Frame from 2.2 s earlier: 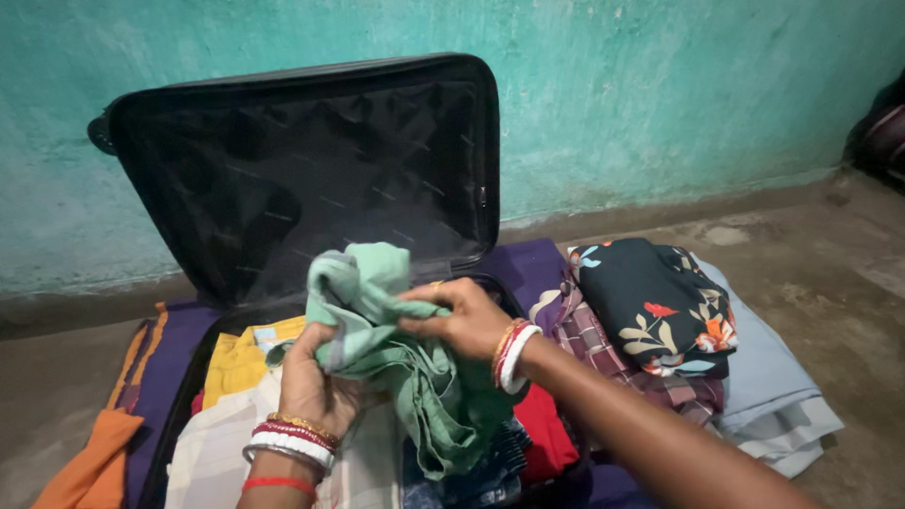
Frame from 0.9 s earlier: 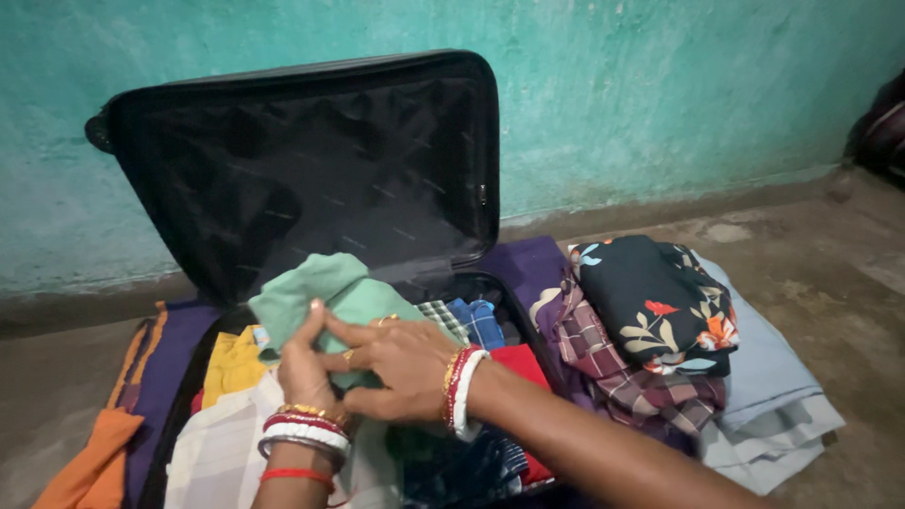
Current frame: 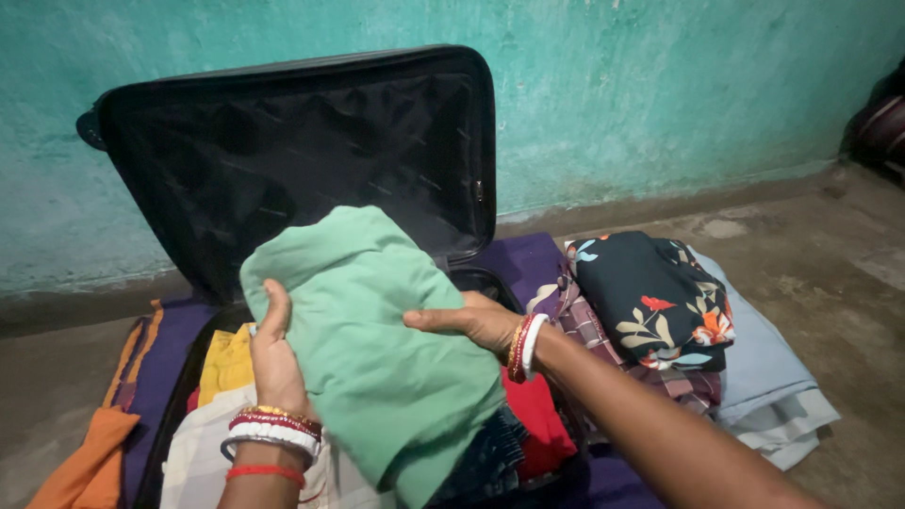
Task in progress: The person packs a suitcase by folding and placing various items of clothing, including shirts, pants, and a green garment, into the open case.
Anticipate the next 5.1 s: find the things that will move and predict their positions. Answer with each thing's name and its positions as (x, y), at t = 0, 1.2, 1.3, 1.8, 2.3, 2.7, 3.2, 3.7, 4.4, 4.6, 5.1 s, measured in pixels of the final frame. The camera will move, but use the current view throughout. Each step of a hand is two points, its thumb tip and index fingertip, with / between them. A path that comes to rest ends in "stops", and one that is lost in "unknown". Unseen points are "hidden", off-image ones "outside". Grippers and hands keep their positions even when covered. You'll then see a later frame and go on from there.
light green garment: (379, 346) (404, 359) (406, 359) (410, 352) (416, 347) (436, 344) (567, 285) (753, 254) (860, 298) (841, 315) (798, 309)
left hand: (269, 283)/(315, 274) (306, 297)/(354, 301) (312, 293)/(364, 304) (317, 295)/(357, 303) (343, 293)/(375, 304) (348, 291)/(351, 294) (532, 257)/(478, 229) (703, 233)/(635, 197) (818, 288)/(766, 238) (797, 304)/(745, 252) (854, 375)/(843, 297)
right hand: (409, 321)/(405, 312) (427, 327)/(408, 308) (427, 324)/(406, 308) (442, 287)/(419, 294) (451, 269)/(429, 283) (478, 276)/(464, 292) (613, 252)/(597, 253) (813, 232)/(792, 231) outside/(902, 285) (879, 318)/(869, 309) (812, 330)/(815, 312)

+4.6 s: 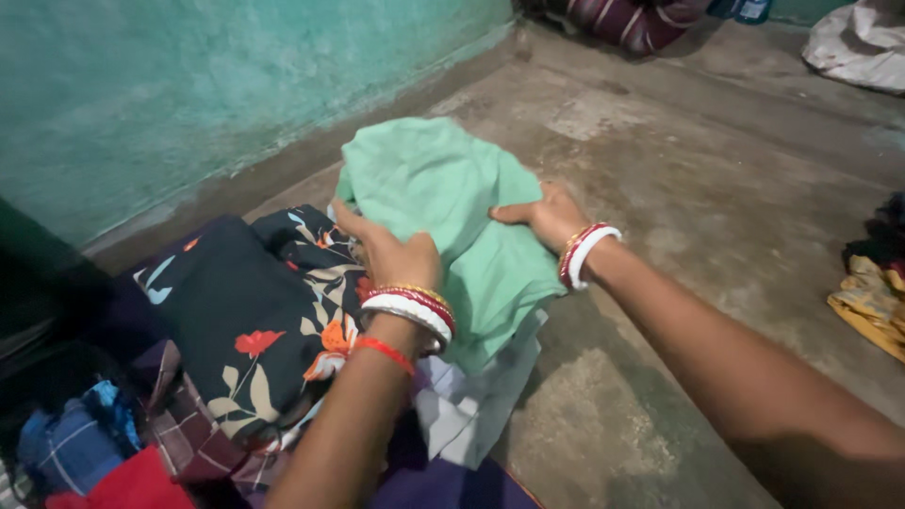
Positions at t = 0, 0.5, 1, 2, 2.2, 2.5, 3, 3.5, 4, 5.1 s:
light green garment: (452, 233) (424, 237) (429, 255) (403, 304) stops
left hand: (413, 236)/(325, 193) (486, 301)/(446, 211) (478, 309)/(426, 240) (322, 280)/(305, 231) (177, 316)/(122, 249) outside outside outside outside unknown
right hand: (496, 214)/(493, 201) (462, 242)/(466, 215) (436, 270)/(422, 231) (388, 220)/(376, 212) (276, 224)/(270, 209) outside outside outside outside unknown

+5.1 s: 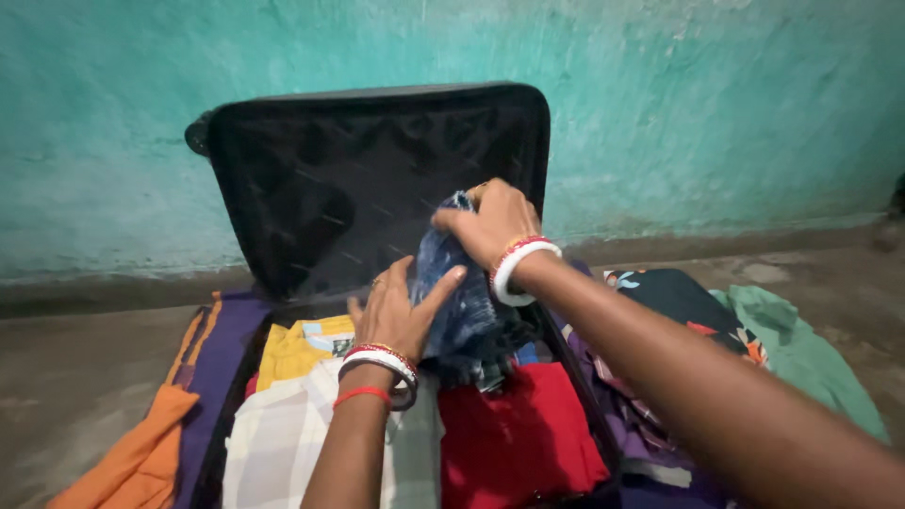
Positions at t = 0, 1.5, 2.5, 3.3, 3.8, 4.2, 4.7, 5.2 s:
blue denim shorts: (464, 297) (380, 277) (448, 307) (440, 306) (469, 297) (473, 285) (475, 302) (455, 333)
left hand: (460, 272)/(405, 258) (324, 240)/(359, 274) (412, 192)/(399, 191) (411, 199)/(412, 212) (425, 190)/(432, 206) (432, 237)/(367, 213) (443, 237)/(438, 234) (350, 250)/(393, 250)
right hand: (440, 219)/(464, 215) (390, 308)/(365, 244) (462, 148)/(425, 182) (435, 236)/(496, 168) (470, 231)/(459, 228) (471, 203)/(468, 207) (432, 209)/(432, 218) (416, 209)/(396, 214)

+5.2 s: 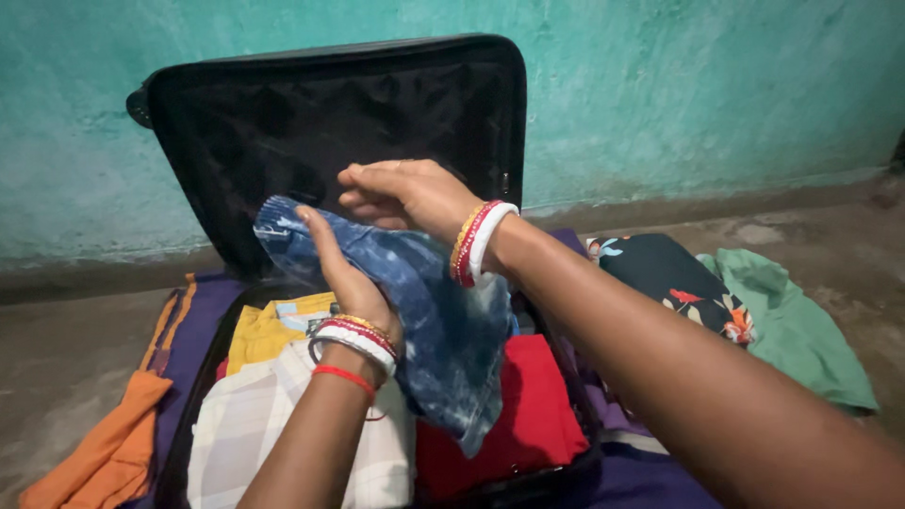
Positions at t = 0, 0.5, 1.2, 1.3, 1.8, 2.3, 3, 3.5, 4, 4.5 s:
blue denim shorts: (424, 304) (419, 293) (446, 293) (449, 293) (456, 321) (455, 303) (454, 273) (427, 277) (446, 252) (447, 230)
left hand: (293, 219)/(353, 218) (296, 193)/(325, 223) (441, 245)/(436, 238) (434, 254)/(430, 246) (432, 239)/(429, 254) (397, 214)/(367, 234) (430, 181)/(457, 222) (379, 225)/(404, 228) (396, 213)/(424, 207) (368, 198)/(403, 192)
right hand: (367, 172)/(350, 178) (450, 202)/(460, 235) (486, 214)/(490, 227) (478, 224)/(487, 236) (451, 317)/(439, 264) (436, 256)/(449, 245) (426, 239)/(430, 234) (413, 264)/(392, 250) (466, 201)/(498, 179) (491, 174)/(464, 204)

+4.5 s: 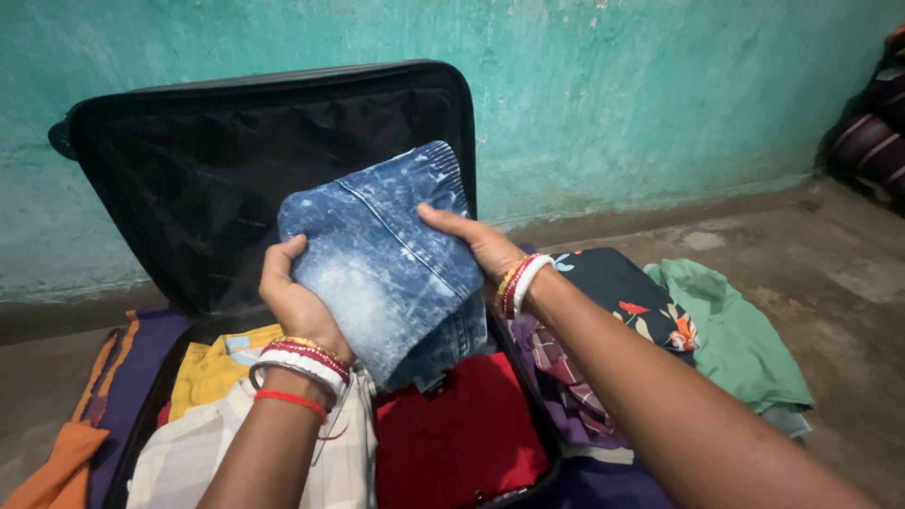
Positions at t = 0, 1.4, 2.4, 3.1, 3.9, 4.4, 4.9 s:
blue denim shorts: (385, 262) (350, 279) (363, 276) (333, 271) (378, 253) (462, 256) (554, 258)
left hand: (297, 236)/(338, 225) (323, 242)/(343, 248) (301, 264)/(321, 273) (328, 227)/(331, 257) (321, 226)/(353, 224) (436, 231)/(456, 235) (551, 283)/(546, 277)
right hand: (422, 205)/(402, 233) (363, 286)/(359, 251) (410, 215)/(411, 212) (329, 265)/(314, 264) (439, 224)/(472, 233) (515, 248)/(514, 251) (619, 242)/(617, 247)

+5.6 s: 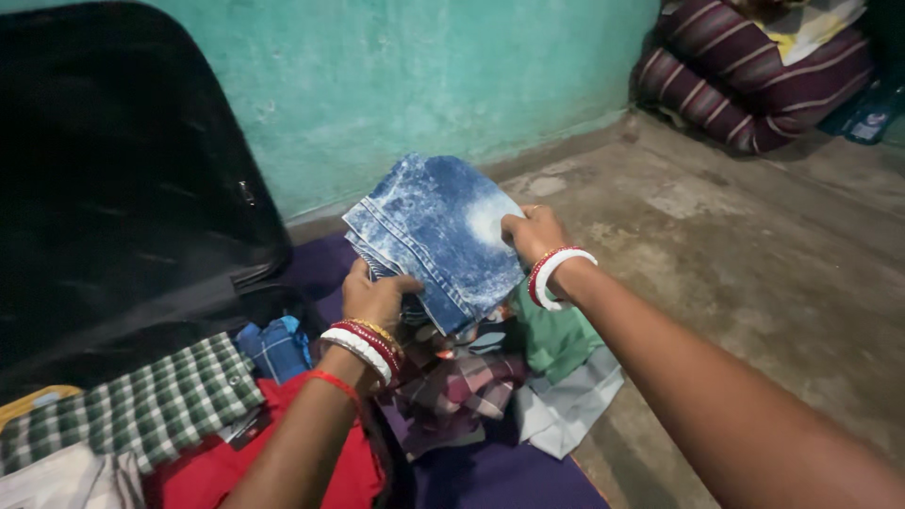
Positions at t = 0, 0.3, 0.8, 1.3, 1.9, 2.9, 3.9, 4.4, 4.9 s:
blue denim shorts: (438, 240) (448, 255) (441, 259) (425, 255) (452, 250) stops
green and white checked cloth: (134, 406) (134, 406) (134, 406) (134, 406) (134, 406) (134, 406) (167, 386) (140, 366) (81, 326)
left hand: (417, 282)/(401, 252) (427, 286)/(401, 254) (424, 290)/(382, 260) (370, 292)/(349, 266) (172, 382)/(171, 346) (116, 438)/(103, 410) (117, 435)/(110, 417) (18, 443)/outside outside
right hand: (508, 227)/(506, 238) (517, 255)/(528, 229) (501, 273)/(514, 244) (435, 257)/(438, 212) (212, 332)/(196, 288) (118, 443)/(98, 408) (167, 420)/(157, 407) (110, 392)/(92, 354) outside/(42, 266)

